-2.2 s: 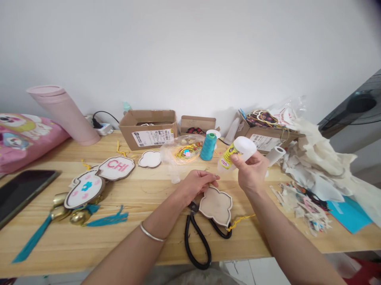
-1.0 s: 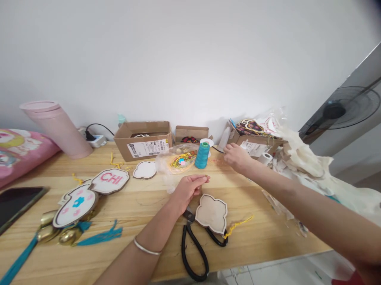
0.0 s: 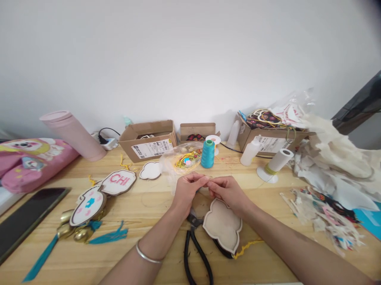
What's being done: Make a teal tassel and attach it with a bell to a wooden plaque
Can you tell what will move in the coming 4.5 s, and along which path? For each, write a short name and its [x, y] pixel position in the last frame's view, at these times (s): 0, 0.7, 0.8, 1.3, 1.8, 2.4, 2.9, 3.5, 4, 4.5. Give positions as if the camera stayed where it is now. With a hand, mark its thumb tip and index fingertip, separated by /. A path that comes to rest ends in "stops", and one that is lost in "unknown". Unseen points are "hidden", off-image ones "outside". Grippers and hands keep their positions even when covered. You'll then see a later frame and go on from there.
wooden plaque with yellow cord: [223, 226] [227, 227] [227, 227] [228, 220] [225, 224] stops
left hand: [208, 177]/[207, 179] [207, 174]/[207, 178] [204, 172]/[204, 175] [204, 171]/[210, 170] [207, 176]/[205, 180] [204, 174]/[197, 187] [208, 176]/[212, 174] [203, 171]/[197, 186] [208, 175]/[210, 172] [206, 174]/[207, 176]
right hand: [206, 182]/[211, 195] [208, 180]/[206, 187] [209, 180]/[206, 185] [210, 178]/[208, 187] [207, 183]/[201, 182] [207, 183]/[202, 184] [209, 178]/[204, 181] [205, 183]/[202, 185] [210, 178]/[207, 183] [208, 180]/[204, 182]

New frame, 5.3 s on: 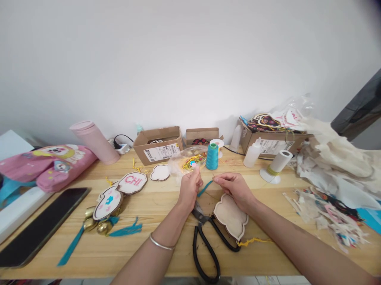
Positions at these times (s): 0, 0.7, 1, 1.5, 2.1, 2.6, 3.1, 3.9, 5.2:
teal tassel: [204, 188] [206, 187] [205, 187] [209, 183] [207, 185] [212, 180] [206, 187] [209, 181] hidden
left hand: [201, 168]/[201, 182] [213, 176]/[213, 177] [211, 174]/[209, 177] [194, 165]/[207, 165] [204, 170]/[207, 168] [211, 173]/[215, 170] [202, 167]/[205, 173] [208, 172]/[208, 170] [213, 175]/[213, 169]

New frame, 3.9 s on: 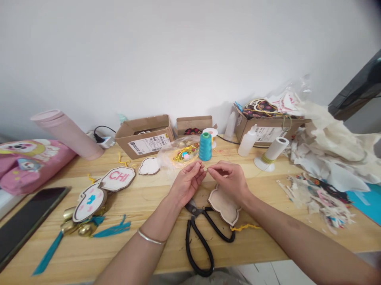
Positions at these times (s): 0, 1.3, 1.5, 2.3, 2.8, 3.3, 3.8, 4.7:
teal tassel: [201, 173] hidden hidden [198, 175] [198, 176] [193, 180] [187, 186] hidden
left hand: [200, 164]/[201, 161] [206, 167]/[205, 160] [206, 167]/[206, 163] [202, 163]/[202, 165] [205, 165]/[205, 165] [225, 189]/[224, 167] [228, 177]/[234, 176] [221, 172]/[224, 173]
right hand: [210, 170]/[206, 171] [211, 169]/[210, 174] [210, 169]/[207, 172] [212, 175]/[209, 177] [205, 174]/[199, 171] [220, 156]/[216, 160] [223, 153]/[220, 159] [225, 152]/[219, 150]

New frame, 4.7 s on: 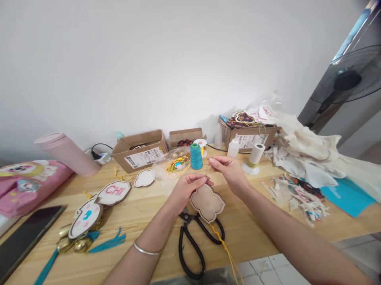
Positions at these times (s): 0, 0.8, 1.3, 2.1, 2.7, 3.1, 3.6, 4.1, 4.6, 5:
wooden plaque with yellow cord: [207, 203] [202, 202] [199, 199] [197, 199] [195, 195] [191, 179] [188, 194] [189, 181] [193, 180] [192, 185]
left hand: [207, 178]/[211, 179] [200, 178]/[205, 181] [197, 176]/[201, 178] [191, 175]/[195, 176] [191, 175]/[191, 172] [176, 161]/[185, 173] [183, 204]/[183, 211] [182, 187]/[184, 184] [191, 189]/[191, 186] [192, 194]/[193, 189]
right hand: [209, 161]/[205, 159] [214, 161]/[215, 162] [208, 171]/[209, 179] [203, 186]/[195, 182] [205, 162]/[206, 164] [188, 155]/[191, 159] [188, 204]/[186, 210] [189, 190]/[188, 192] [190, 188]/[190, 189] [187, 194]/[189, 195]

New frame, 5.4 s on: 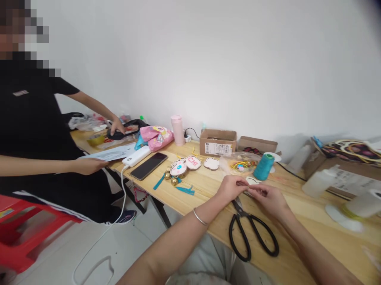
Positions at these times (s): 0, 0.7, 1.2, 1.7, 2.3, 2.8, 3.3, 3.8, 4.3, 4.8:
wooden plaque with yellow cord: [252, 184] [254, 180] [255, 180] [255, 180] [258, 184] stops
left hand: [249, 188]/[250, 186] [251, 181]/[247, 176] [251, 180]/[248, 175] [251, 181]/[247, 176] [242, 191]/[247, 189] [242, 187]/[245, 187] stops
right hand: [247, 187]/[245, 188] [253, 183]/[249, 180] [250, 182]/[247, 181] [254, 183]/[251, 183] [253, 193]/[249, 194] [253, 196]/[250, 198] [254, 198]/[251, 199] [254, 198]/[251, 200] [254, 200]/[252, 201] [251, 200]/[253, 204]

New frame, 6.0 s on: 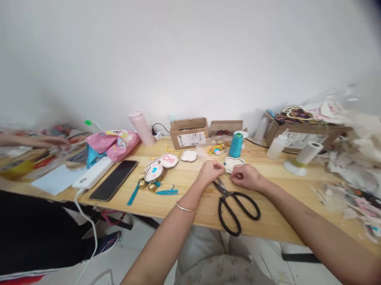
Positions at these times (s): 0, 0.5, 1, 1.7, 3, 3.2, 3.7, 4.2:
wooden plaque with yellow cord: [234, 164] [235, 164] [235, 163] [235, 162] [242, 161] [241, 158] [236, 160] [231, 163]
left hand: [222, 171]/[226, 169] [222, 169]/[226, 168] [224, 169]/[226, 167] [226, 171]/[228, 167] [231, 166]/[232, 160] [234, 161]/[234, 154] [234, 149]/[236, 147] [233, 155]/[233, 152]
right hand: [234, 177]/[232, 181] [234, 176]/[233, 180] [234, 175]/[233, 178] [235, 174]/[233, 178] [235, 145]/[236, 147] [236, 136]/[235, 138] [238, 132]/[235, 134] [236, 139]/[235, 140]

